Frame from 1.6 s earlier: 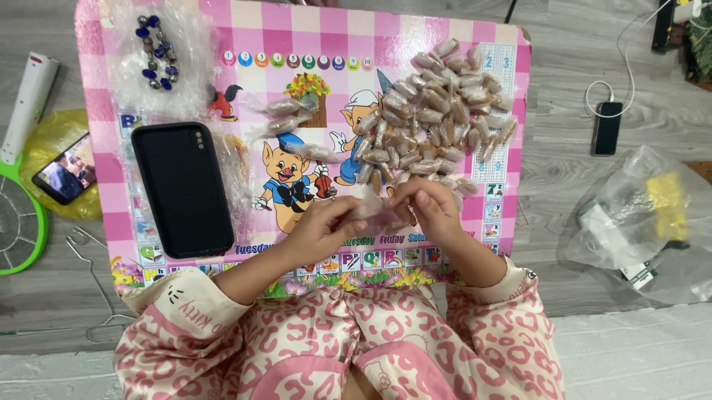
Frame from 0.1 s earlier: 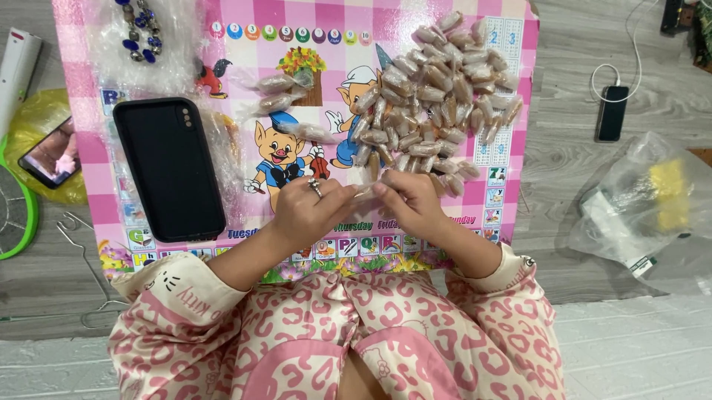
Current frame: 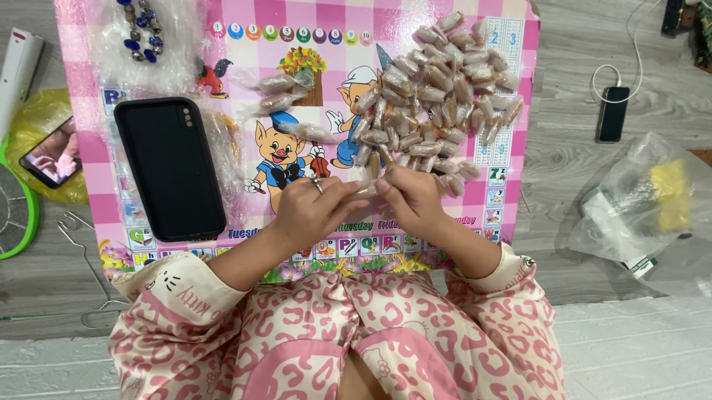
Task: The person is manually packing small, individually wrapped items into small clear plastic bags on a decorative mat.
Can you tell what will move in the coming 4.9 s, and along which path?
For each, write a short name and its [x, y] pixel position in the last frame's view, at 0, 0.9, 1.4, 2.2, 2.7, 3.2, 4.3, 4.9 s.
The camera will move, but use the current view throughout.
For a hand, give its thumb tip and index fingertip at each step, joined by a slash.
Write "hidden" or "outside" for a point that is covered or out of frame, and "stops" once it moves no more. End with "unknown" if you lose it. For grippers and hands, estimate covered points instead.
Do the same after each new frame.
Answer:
brown candy in clear wrapper: [367, 189] [367, 200] [369, 209] [372, 204] [363, 203] [375, 214] [370, 202] [347, 168]
left hand: [357, 197]/[355, 189] [353, 198]/[359, 200] [361, 203]/[366, 211] [354, 214]/[361, 211] [349, 201]/[347, 208] [353, 210]/[364, 204] [348, 189]/[361, 185] [320, 162]/[327, 154]
right hand: [381, 180]/[381, 199] [375, 203]/[388, 197] [374, 213]/[385, 207] [381, 184]/[385, 207] [377, 191]/[384, 214] [379, 222]/[390, 214] [386, 205]/[391, 192] [371, 189]/[374, 186]

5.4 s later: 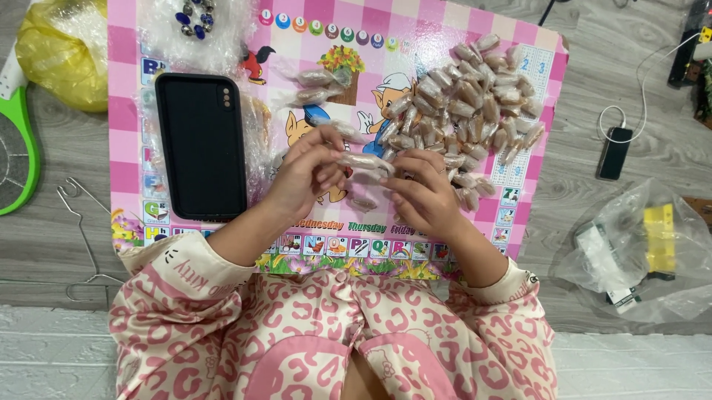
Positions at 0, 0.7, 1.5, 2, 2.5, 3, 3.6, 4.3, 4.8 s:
brown candy in clear wrapper: [365, 164] [322, 116] stops
clear plastic wrapper sheet: hidden hidden hidden hidden hidden hidden hidden [238, 18] [223, 7]
blue and silver bead bracelet: [196, 16] [196, 16] [196, 16] [196, 16] [202, 1] [208, 4] outside hidden hidden
left hand: [334, 154]/[339, 147] [348, 167]/[337, 119] [183, 27]/[173, 20] [221, 42]/[204, 24] [203, 27]/[201, 24] [229, 53]/[218, 42] [229, 53]/[230, 41] [236, 27]/[234, 28] [221, 18]/[224, 20]
right hand: [393, 195]/[380, 181] [365, 228]/[361, 210] [360, 213]/[353, 198] stops

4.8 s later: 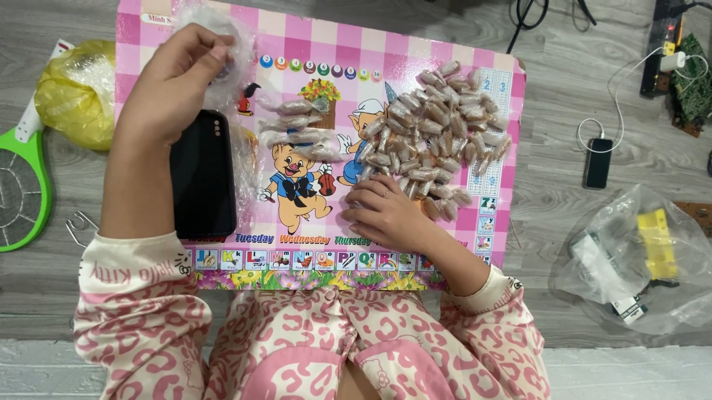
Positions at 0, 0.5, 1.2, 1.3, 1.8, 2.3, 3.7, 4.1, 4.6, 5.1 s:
clear plastic wrapper sheet: [222, 47] [387, 204] [373, 199] [375, 194] [368, 209] [367, 216] stops
left hand: [221, 56]/[224, 58] [382, 247]/[379, 236] [357, 203]/[370, 198] [354, 198]/[365, 190] [351, 206]/[357, 212] [354, 210]/[356, 215] [354, 208]/[366, 206] stops
right hand: [353, 227]/[347, 213] [370, 257]/[357, 227] [373, 222]/[361, 213] [376, 214]/[371, 202] [395, 211]/[380, 184] [366, 244]/[364, 203] [369, 207]/[367, 202] stops

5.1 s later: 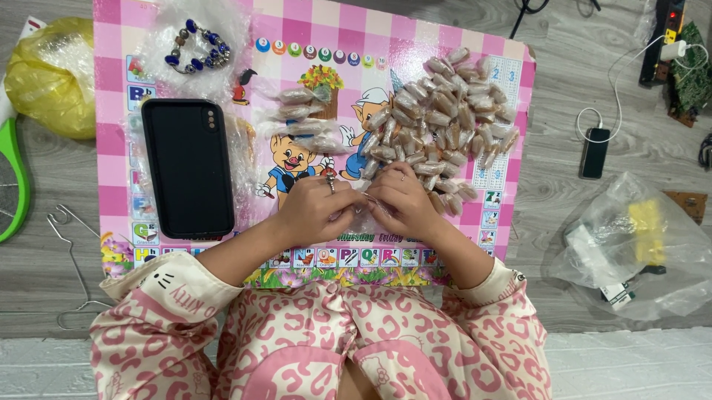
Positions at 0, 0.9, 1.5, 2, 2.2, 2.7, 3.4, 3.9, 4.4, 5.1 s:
clear plastic wrapper sheet: [364, 214] [363, 214] [362, 211] [355, 213] [352, 216] [353, 214] [354, 210] [353, 161] [349, 170] [347, 171]
yellow plastic bag: [51, 79] [51, 79] [51, 79] [51, 79] [44, 92] [51, 112] [47, 145] stops
left hand: [355, 204]/[363, 202] [355, 203]/[362, 202] [347, 214]/[357, 215] outside [84, 148]/[79, 131] [70, 188]/[46, 171] [284, 274]/[277, 181] [312, 161]/[335, 138] [317, 175]/[337, 152] [321, 178]/[332, 147]
right hand: [367, 202]/[365, 198] [367, 202]/[365, 198] [367, 201]/[361, 197] [364, 207]/[360, 203] [364, 207]/[361, 202] [366, 205]/[363, 201] [370, 203]/[366, 199] [421, 194]/[388, 157] [382, 167]/[379, 153] [403, 162]/[404, 157]

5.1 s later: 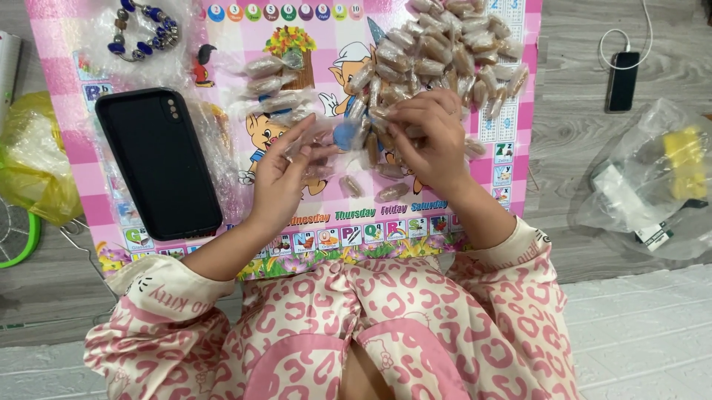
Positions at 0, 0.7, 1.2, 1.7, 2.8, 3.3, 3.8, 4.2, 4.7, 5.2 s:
clear plastic wrapper sheet: [332, 139] [340, 174] [342, 177] [350, 179] [349, 181] [354, 177] [356, 180] [358, 180] [360, 177] [354, 182]
small brown candy: [380, 116] [350, 172] [351, 167] [356, 171] [353, 168] [356, 173] [356, 176] [359, 179] [361, 175] [355, 181]
left hand: [305, 151]/[311, 115] [318, 162]/[339, 146] [338, 176]/[344, 155] [345, 181]/[347, 165] [339, 174]/[349, 156] [341, 180]/[351, 155] [344, 184]/[353, 164] [345, 188]/[357, 170] [348, 192]/[355, 163] [352, 195]/[358, 175]
right hand: [389, 120]/[388, 114] [361, 177]/[361, 181] [355, 171]/[359, 165] [360, 181]/[361, 166] [372, 201]/[349, 177] [360, 185]/[359, 154] [366, 184]/[359, 175] [370, 190]/[365, 158] [369, 181]/[370, 171] [373, 184]/[368, 182]

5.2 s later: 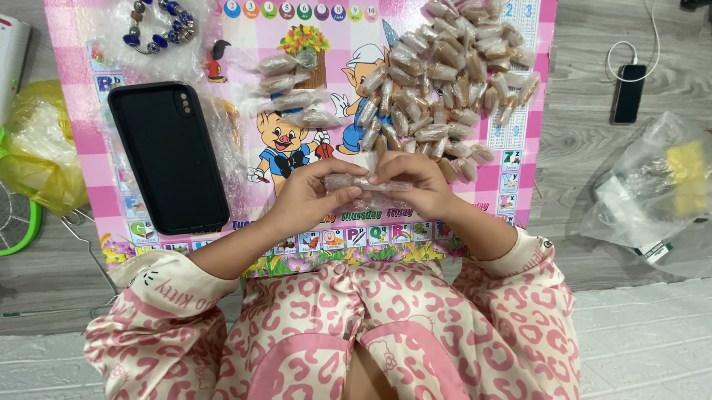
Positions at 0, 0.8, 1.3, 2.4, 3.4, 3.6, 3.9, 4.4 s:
left hand: [359, 196]/[366, 176] [356, 183]/[362, 166] [351, 180]/[353, 160] [349, 186]/[361, 163] [345, 184]/[359, 176] [353, 192]/[358, 179] [352, 197]/[359, 191] [351, 190]/[355, 184]
right hand: [381, 185]/[375, 183] [381, 175]/[373, 193] [377, 183]/[369, 154] [369, 182]/[369, 175] [377, 193]/[380, 170] [386, 176]/[388, 191] [385, 170]/[385, 191] [382, 175]/[384, 191]

